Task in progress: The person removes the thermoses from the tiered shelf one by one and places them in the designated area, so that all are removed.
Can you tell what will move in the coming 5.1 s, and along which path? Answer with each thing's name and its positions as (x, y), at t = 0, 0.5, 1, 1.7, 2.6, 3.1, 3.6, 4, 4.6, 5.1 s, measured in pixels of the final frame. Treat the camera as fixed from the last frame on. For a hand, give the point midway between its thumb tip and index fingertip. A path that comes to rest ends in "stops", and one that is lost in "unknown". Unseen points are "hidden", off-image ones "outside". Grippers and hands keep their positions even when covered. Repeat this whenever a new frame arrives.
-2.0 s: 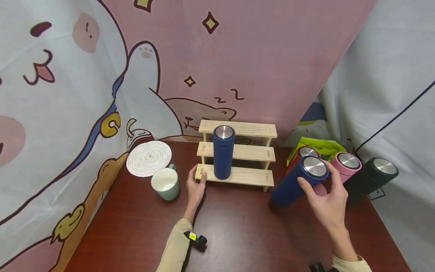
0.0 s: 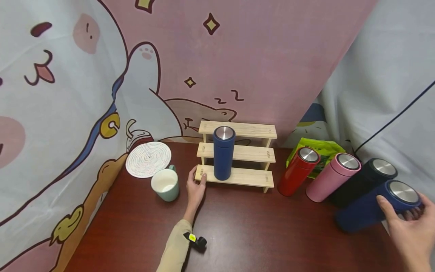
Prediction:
right hand: (405, 195) (408, 198) (409, 198) (408, 176) (335, 145) (302, 136) (274, 130) (252, 132) (232, 135) (228, 140)

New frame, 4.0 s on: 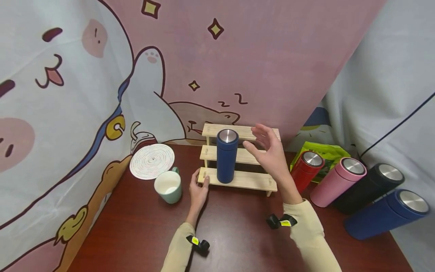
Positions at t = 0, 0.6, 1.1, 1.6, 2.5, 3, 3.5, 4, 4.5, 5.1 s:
dark blue thermos with steel lid: (227, 156) (226, 156) (227, 157) (229, 159) (249, 167) (262, 174) (278, 183) (289, 189) (305, 196) (326, 202)
right hand: (255, 134) (236, 138) (232, 142) (235, 146) (257, 152) (271, 160) (288, 169) (300, 178) (320, 184) (344, 188)

